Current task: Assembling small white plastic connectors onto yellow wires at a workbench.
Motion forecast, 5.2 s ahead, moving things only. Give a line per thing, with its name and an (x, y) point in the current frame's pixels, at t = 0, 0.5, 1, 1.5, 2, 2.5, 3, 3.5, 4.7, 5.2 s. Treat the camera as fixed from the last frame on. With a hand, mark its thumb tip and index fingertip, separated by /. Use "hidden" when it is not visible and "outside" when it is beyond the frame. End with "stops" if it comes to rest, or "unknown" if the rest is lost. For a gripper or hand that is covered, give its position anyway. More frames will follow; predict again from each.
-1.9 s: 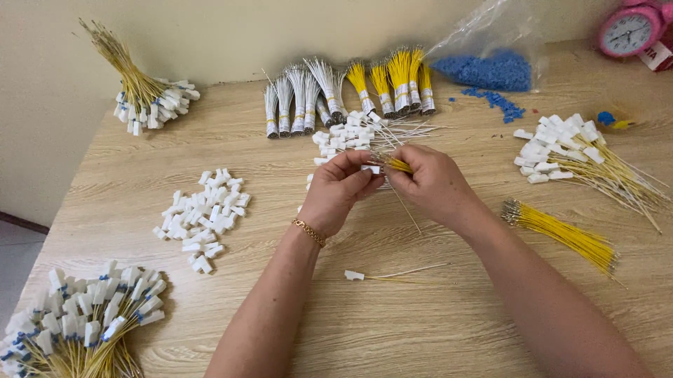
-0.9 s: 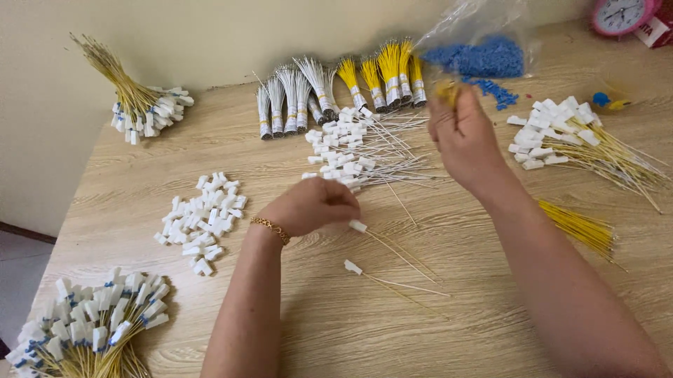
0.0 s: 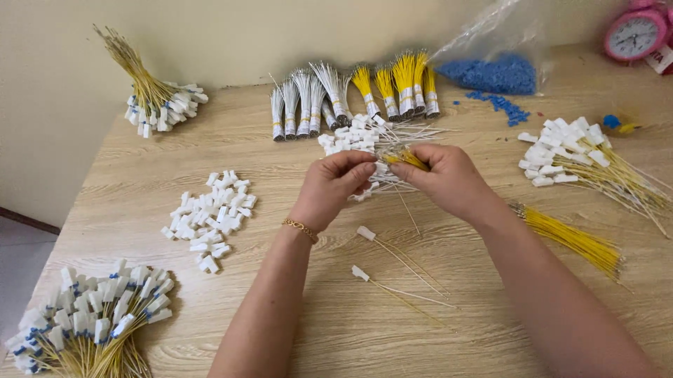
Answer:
bunch of yellow wires: (408, 159) (411, 146) (407, 155) (411, 156) (410, 159) (406, 161) (406, 156) (436, 121) (402, 157) (400, 154)
white connector with wire: hidden hidden (378, 163) (378, 165) (374, 164) (380, 168) (382, 167) (357, 251) stops
left hand: (372, 168)/(373, 160) (372, 166)/(374, 166) (377, 168)/(377, 166) (371, 165)/(375, 154) (368, 169)/(371, 155) (373, 171)/(378, 160) (375, 167)/(379, 154) (343, 202)/(346, 189) (370, 163)/(372, 160) (372, 158)/(374, 160)
right hand: (393, 166)/(400, 172) (401, 152)/(407, 173) (391, 159)/(398, 175) (394, 168)/(404, 169) (395, 169)/(405, 168) (394, 170)/(400, 168) (393, 164)/(398, 172) (430, 122)/(428, 143) (390, 163)/(399, 177) (390, 158)/(397, 179)

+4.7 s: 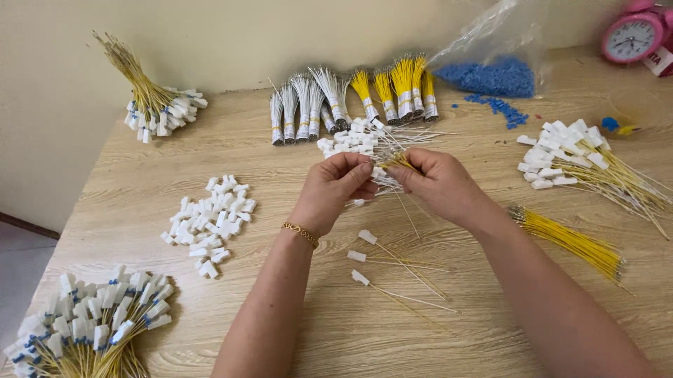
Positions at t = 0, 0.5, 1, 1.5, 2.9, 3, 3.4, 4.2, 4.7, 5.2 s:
bunch of yellow wires: (401, 161) (399, 158) (401, 167) (400, 159) (412, 164) (411, 163) (406, 161) (438, 126) (403, 155) (400, 159)
white connector with wire: (376, 172) (377, 171) (378, 172) (381, 171) (377, 169) (380, 172) (379, 170) (358, 243) stops
left hand: (369, 167)/(371, 164) (371, 162)/(373, 164) (374, 164)/(374, 172) (379, 167)/(378, 170) (367, 167)/(371, 156) (372, 169)/(376, 160) (370, 168)/(373, 159) (356, 208)/(362, 198) (338, 199)/(341, 192) (337, 201)/(338, 191)
right hand: (390, 167)/(398, 181) (389, 162)/(397, 183) (392, 173)/(390, 172) (391, 165)/(392, 172) (389, 169)/(397, 172) (389, 172)/(400, 171) (395, 168)/(401, 176) (429, 128)/(417, 140) (399, 158)/(402, 174) (394, 163)/(402, 179)

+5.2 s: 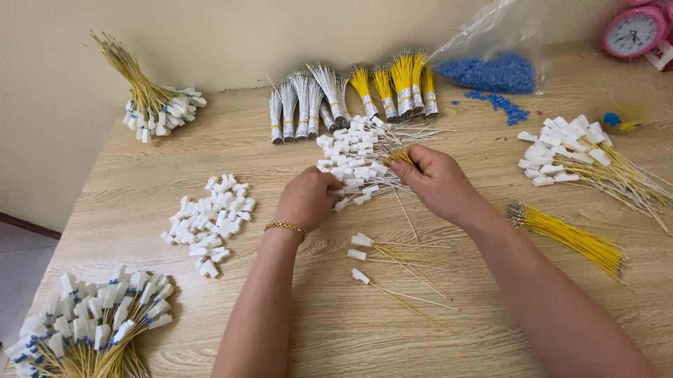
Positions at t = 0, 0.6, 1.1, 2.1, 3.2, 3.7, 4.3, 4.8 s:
bunch of yellow wires: (401, 156) (400, 163) (398, 158) (404, 162) (400, 162) (401, 158) (415, 140) (399, 155)
white connector with wire: hidden (371, 166) (378, 169) (372, 168) (373, 167) (379, 169) (372, 224) (372, 224)
left hand: (338, 199)/(338, 189) (364, 170)/(365, 164) (373, 171)/(374, 170) (364, 162)/(369, 158) (366, 163)/(368, 161) (374, 166)/(374, 165) (331, 231)/(317, 214) (346, 178)/(357, 162)
right hand: (395, 160)/(402, 177) (393, 165)/(396, 178) (390, 164)/(394, 174) (391, 168)/(395, 168) (390, 169)/(392, 176) (390, 167)/(394, 175) (409, 141)/(413, 157) (392, 164)/(392, 165)

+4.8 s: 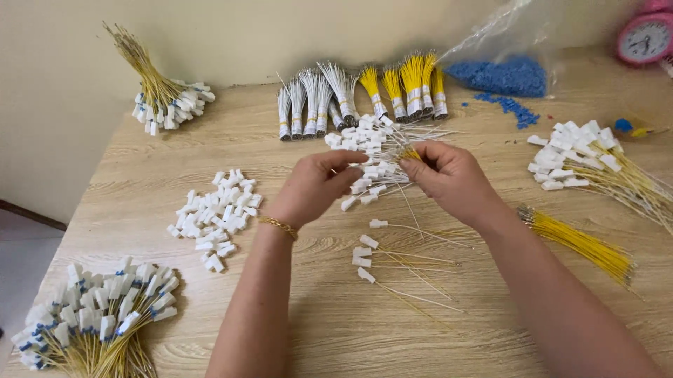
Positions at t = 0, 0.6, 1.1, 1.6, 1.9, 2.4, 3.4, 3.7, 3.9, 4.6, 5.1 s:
bunch of yellow wires: (410, 154) (412, 154) (411, 161) (421, 159) (417, 160) (415, 160) (452, 127) (441, 130) (421, 155) (407, 162) (417, 162)
white connector with wire: hidden (386, 163) (387, 168) (381, 162) (380, 165) (384, 168) (371, 216) (367, 230) stops
left hand: (357, 176)/(368, 161) (383, 164)/(385, 161) (387, 169)/(388, 163) (374, 163)/(379, 153) (372, 163)/(380, 157) (375, 166)/(382, 159) (383, 218)/(384, 207) (375, 204)/(370, 195) (375, 201)/(371, 194) (382, 169)/(382, 166) (383, 163)/(386, 166)
right hand: (403, 163)/(403, 165) (406, 157)/(403, 166) (398, 166)/(404, 173) (405, 168)/(414, 173) (405, 171)/(415, 176) (406, 166)/(405, 167) (438, 130)/(429, 143) (433, 134)/(428, 143) (408, 160)/(410, 166) (403, 165)/(407, 183) (397, 172)/(401, 168)

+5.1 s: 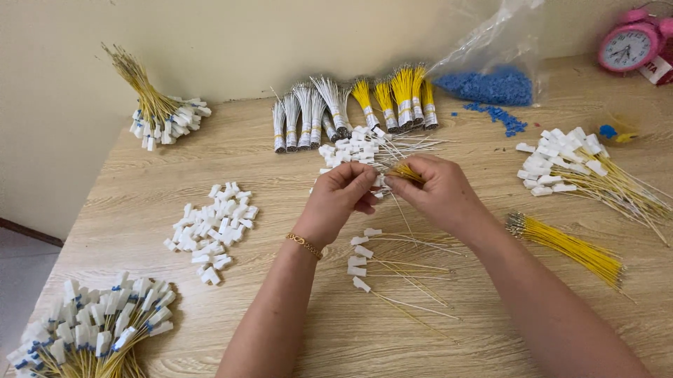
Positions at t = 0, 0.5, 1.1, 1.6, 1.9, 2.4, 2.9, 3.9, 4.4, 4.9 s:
bunch of yellow wires: (406, 172) (405, 170) (401, 171) (399, 169) (431, 140) (405, 159) (401, 162) (412, 171) (407, 169) (400, 168)
white connector with wire: (379, 181) (373, 176) (378, 178) (382, 179) (351, 228) stops
white connector with wire: hidden hidden hidden hidden hidden hidden hidden hidden (341, 167) (378, 171)
left hand: (373, 174)/(377, 176) (365, 169)/(372, 171) (369, 171)/(373, 174) (377, 176)/(375, 180) (362, 199)/(362, 192) (366, 192)/(364, 180) (358, 189)/(355, 167) (324, 183)/(323, 179) (344, 174)/(342, 166) (372, 178)/(375, 174)
right hand: (387, 182)/(391, 177) (391, 182)/(396, 180) (389, 180)/(393, 180) (394, 182)/(401, 195) (420, 145)/(414, 158) (401, 165)/(404, 171) (401, 167)/(399, 171) (396, 177)/(398, 178) stops

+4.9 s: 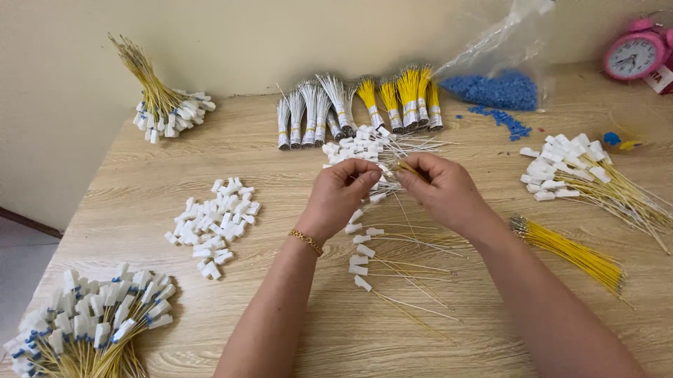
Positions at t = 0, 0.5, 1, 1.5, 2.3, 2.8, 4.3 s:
bunch of yellow wires: (405, 167) (411, 172) (415, 169) (417, 166) (414, 170) (411, 171) (434, 140)
white connector with wire: (383, 170) (385, 178) (377, 175) (376, 174) (376, 176) (379, 175) (365, 238)
left hand: (377, 176)/(379, 173) (384, 177)/(385, 172) (369, 167)/(378, 164) (370, 165)/(378, 164) (369, 166)/(379, 167) (372, 166)/(380, 167) (369, 215)/(361, 212)
right hand: (399, 177)/(398, 177) (397, 176)/(396, 176) (398, 178)/(404, 175) (401, 179)/(404, 174) (401, 179)/(403, 174) (402, 180)/(404, 177) (429, 141)/(425, 153)

